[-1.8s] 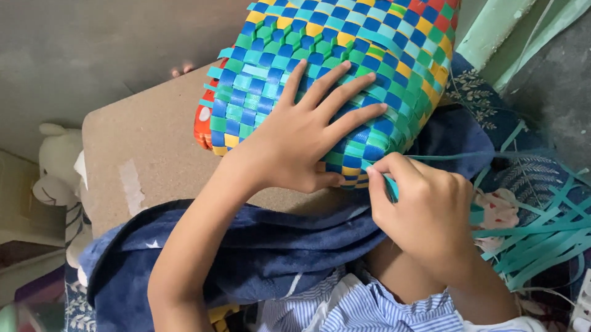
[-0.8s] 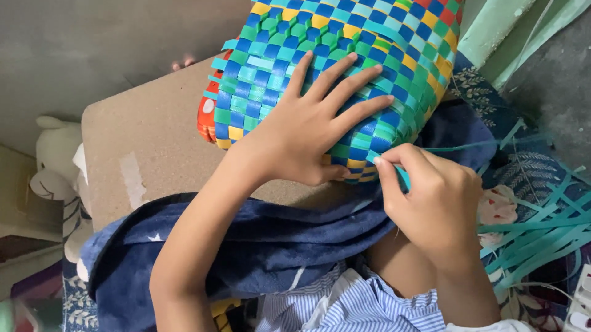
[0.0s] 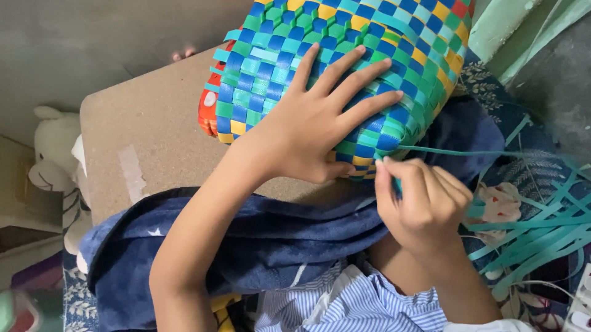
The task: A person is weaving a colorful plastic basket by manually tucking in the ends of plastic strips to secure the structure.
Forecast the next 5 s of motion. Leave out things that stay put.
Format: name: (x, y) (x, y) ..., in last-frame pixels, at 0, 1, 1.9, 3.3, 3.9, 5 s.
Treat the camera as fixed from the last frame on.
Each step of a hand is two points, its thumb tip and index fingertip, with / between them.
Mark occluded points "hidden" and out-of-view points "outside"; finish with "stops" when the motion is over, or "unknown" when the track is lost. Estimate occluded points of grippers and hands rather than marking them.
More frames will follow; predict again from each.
teal plastic strip: (396, 184) (406, 177) (393, 168) (392, 160) (382, 158) (383, 159)
left hand: (343, 170)/(398, 93) (345, 168)/(400, 90) (343, 168)/(393, 89) (340, 173)/(396, 91) (342, 177)/(397, 90) (327, 176)/(382, 81)
right hand: (388, 157)/(393, 161) (392, 160)/(396, 164) (390, 175)/(409, 176) (414, 164)/(408, 166) (396, 157)/(404, 169) (379, 162)/(399, 166)

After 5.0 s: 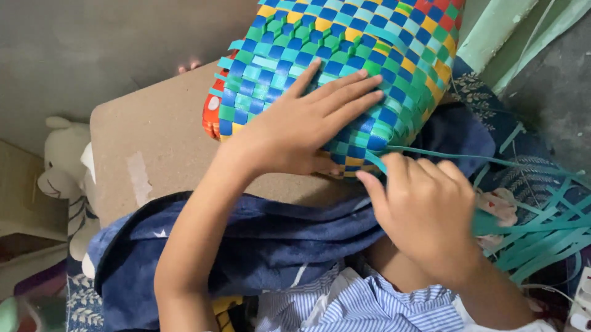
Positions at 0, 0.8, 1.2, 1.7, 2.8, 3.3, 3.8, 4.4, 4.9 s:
colorful woven plastic basket: (340, 72) (355, 69) (358, 72) (359, 71) (357, 73) (358, 76) (358, 77) (358, 75) (356, 67)
teal plastic strip: (379, 163) (401, 163) (411, 169) (406, 161) (450, 159) (484, 176) (467, 170) (487, 154) (422, 155)
left hand: (326, 179)/(378, 91) (335, 177)/(364, 84) (341, 176)/(369, 83) (338, 177)/(370, 83) (343, 176)/(373, 82) (357, 175)/(375, 85) (359, 173)/(375, 86) (359, 174)/(377, 87) (356, 183)/(377, 87)
right hand: (375, 166)/(394, 170) (418, 162)/(422, 174) (418, 158)/(430, 172) (413, 159)/(422, 172) (401, 154)/(405, 172) (377, 165)/(376, 140) (361, 152)/(356, 148) (357, 165)/(358, 159) (386, 163)/(384, 172)

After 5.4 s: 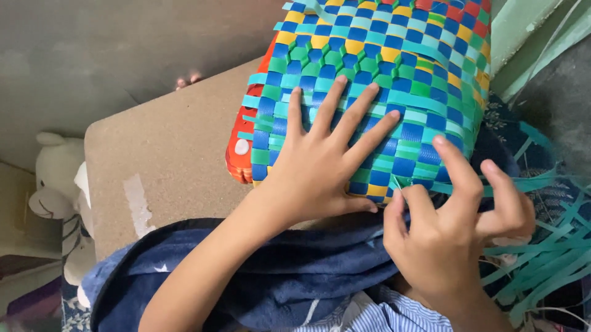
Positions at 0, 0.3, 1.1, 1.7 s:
teal plastic strip: (443, 188) (435, 190) (459, 193) (454, 197)
left hand: (372, 213)/(396, 113) (374, 212)/(396, 115) (378, 209)/(395, 115) (310, 199)/(344, 105)
right hand: (407, 190)/(413, 207) (407, 187)/(411, 208) (389, 190)/(393, 205) (353, 174)/(363, 186)

